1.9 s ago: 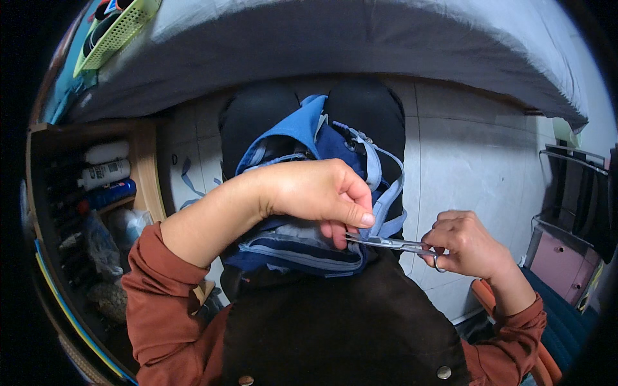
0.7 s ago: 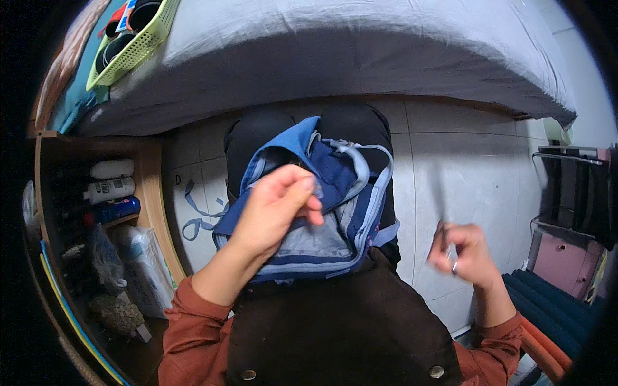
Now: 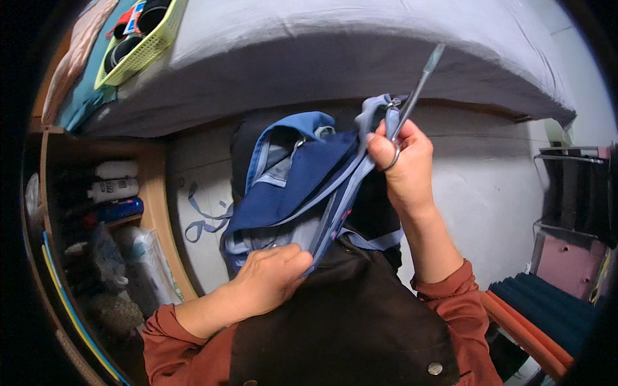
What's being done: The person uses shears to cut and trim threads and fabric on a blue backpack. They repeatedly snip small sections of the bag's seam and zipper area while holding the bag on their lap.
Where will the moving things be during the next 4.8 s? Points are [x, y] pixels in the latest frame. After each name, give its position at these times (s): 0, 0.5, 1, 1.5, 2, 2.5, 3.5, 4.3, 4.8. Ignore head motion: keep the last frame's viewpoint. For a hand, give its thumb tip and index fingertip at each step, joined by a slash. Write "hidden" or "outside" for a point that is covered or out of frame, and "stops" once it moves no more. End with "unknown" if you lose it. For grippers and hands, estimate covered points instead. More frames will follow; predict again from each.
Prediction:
metal shears: [411, 102] [428, 140] [413, 175] [422, 190] [427, 181] [452, 166] [420, 173] [422, 180] [430, 188]
left hand: [305, 274]/[300, 263] [348, 220]/[338, 216] [346, 223]/[347, 213] [340, 219]/[333, 218] [348, 225]/[345, 218] [344, 219]/[339, 218] [317, 215]/[314, 212] [341, 235]/[339, 225] [342, 227]/[342, 223]
right hand: [370, 134]/[377, 132] [383, 170]/[390, 163] [358, 222]/[371, 204] [360, 230]/[376, 211] [362, 219]/[377, 202] [412, 199]/[425, 192] [363, 218]/[375, 201] [369, 211]/[382, 196] [365, 223]/[379, 211]

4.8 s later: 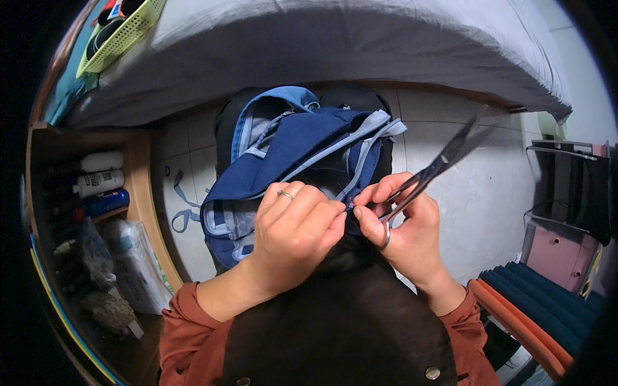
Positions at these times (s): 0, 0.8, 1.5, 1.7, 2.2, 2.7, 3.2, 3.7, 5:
metal shears: [431, 172] [452, 180] [426, 165] [429, 168] [424, 155] [416, 161] [416, 162] stops
left hand: [335, 214]/[335, 210] [336, 216]/[333, 211] [339, 210]/[337, 203] [335, 205]/[332, 197] [337, 200]/[336, 196] [342, 212]/[337, 208] [333, 194]/[327, 198] [339, 205]/[336, 205] [345, 211]/[336, 205]
right hand: [360, 209]/[376, 196] [403, 223]/[414, 209] [358, 201]/[373, 183] [356, 202]/[374, 183] [362, 201]/[377, 188] [361, 198]/[374, 186] [357, 209]/[369, 188] [360, 205]/[373, 185] [363, 204]/[376, 185]

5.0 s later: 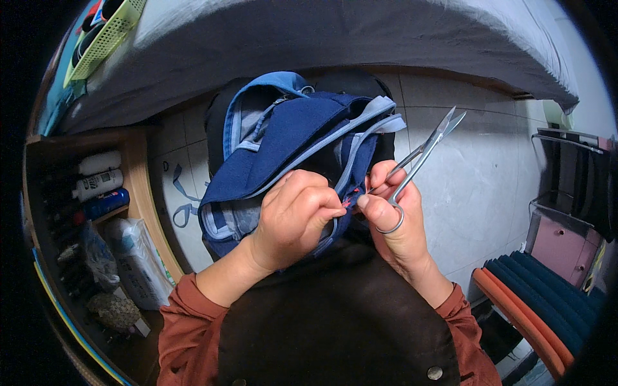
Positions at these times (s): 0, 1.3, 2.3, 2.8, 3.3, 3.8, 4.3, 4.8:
metal shears: [418, 159] [415, 153] [406, 164] [431, 167] [433, 169] [425, 155] [441, 171] [461, 191]
right hand: [362, 201]/[377, 180] [361, 192]/[373, 178] [368, 191]/[374, 177] [355, 206]/[375, 179] [355, 207]/[376, 176] [364, 200]/[377, 172] [376, 208]/[396, 183] [373, 214]/[397, 193]

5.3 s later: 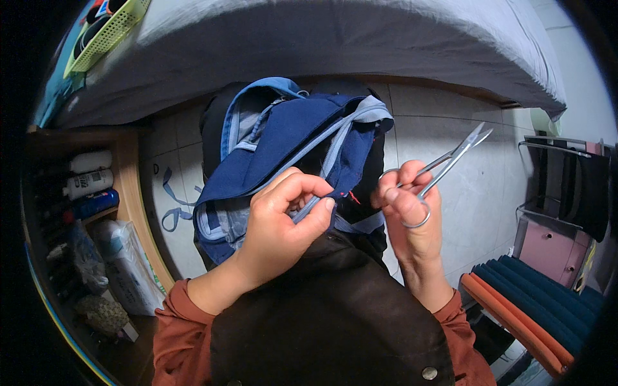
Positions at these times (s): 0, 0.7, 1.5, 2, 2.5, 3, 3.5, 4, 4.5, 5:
metal shears: [442, 165] [376, 248] [381, 240] [366, 241] [353, 234] [416, 225] [380, 139] [373, 133] [377, 146] [382, 148]
blue backpack: [288, 162] [285, 159] [286, 160] [286, 160] [283, 155] [284, 155] [282, 160] [280, 147] [284, 148] [286, 145]
left hand: [328, 206]/[324, 196] [328, 194]/[328, 181] [325, 196]/[326, 184] [324, 197]/[325, 182] [325, 194]/[323, 180] [317, 186]/[316, 174] [324, 203]/[323, 187] [313, 185]/[315, 172] [319, 184]/[322, 176] [331, 183]/[321, 181]
right hand: [387, 193]/[401, 178] [391, 312]/[380, 294] [406, 297]/[380, 287] [368, 299]/[368, 287] [337, 286]/[344, 278] [373, 258]/[382, 254] [356, 169]/[347, 180] [343, 169]/[335, 175] [339, 180]/[335, 182] [338, 190]/[339, 189]

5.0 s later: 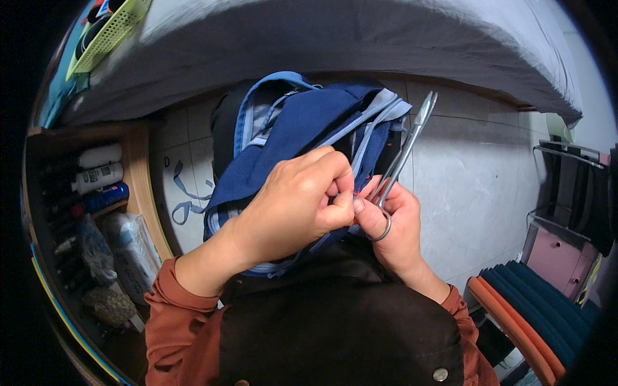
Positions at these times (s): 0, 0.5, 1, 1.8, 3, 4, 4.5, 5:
metal shears: [401, 159] [384, 165] [396, 162] [410, 154] [404, 151] [411, 156] [402, 169] [405, 154]
blue backpack: [299, 152] [297, 169] [298, 165] [299, 167] [297, 169] [299, 168] [297, 161] [301, 166]
left hand: [346, 195]/[336, 192] [339, 216]/[335, 213] [342, 222]/[330, 205] [334, 214]/[346, 199] [334, 212]/[344, 192] [336, 211]/[344, 193] [320, 190]/[325, 181] [336, 210]/[341, 202]
right hand: [353, 202]/[354, 200] [345, 222]/[350, 222] [364, 206]/[360, 210] [356, 204]/[360, 191] [354, 199]/[358, 199] [357, 202]/[357, 198] [363, 208]/[362, 208] [368, 187]/[363, 185]

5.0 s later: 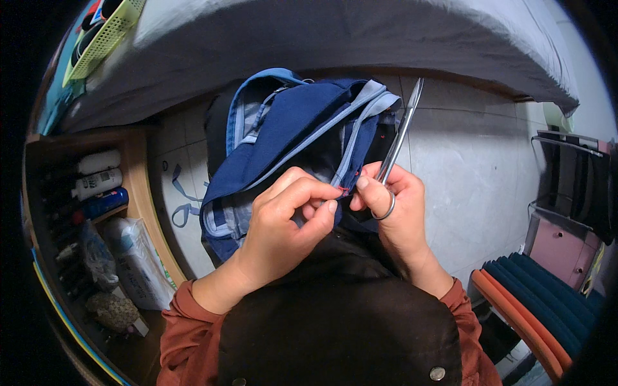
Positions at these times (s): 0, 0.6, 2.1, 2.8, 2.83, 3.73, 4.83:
metal shears: [397, 143] [398, 139] [387, 140] [387, 151] [390, 150] [391, 154] [395, 159]
left hand: [330, 202]/[335, 194] [340, 188]/[335, 186] [306, 188]/[298, 189] [338, 191]/[335, 195] [337, 188]/[333, 193] [330, 199]/[335, 189] [342, 194]/[334, 196]
right hand: [361, 178]/[357, 177] [360, 182]/[357, 182] [365, 171]/[357, 176] [356, 195]/[358, 196] [357, 196]/[358, 196] [355, 192]/[352, 188] [363, 196]/[360, 196]

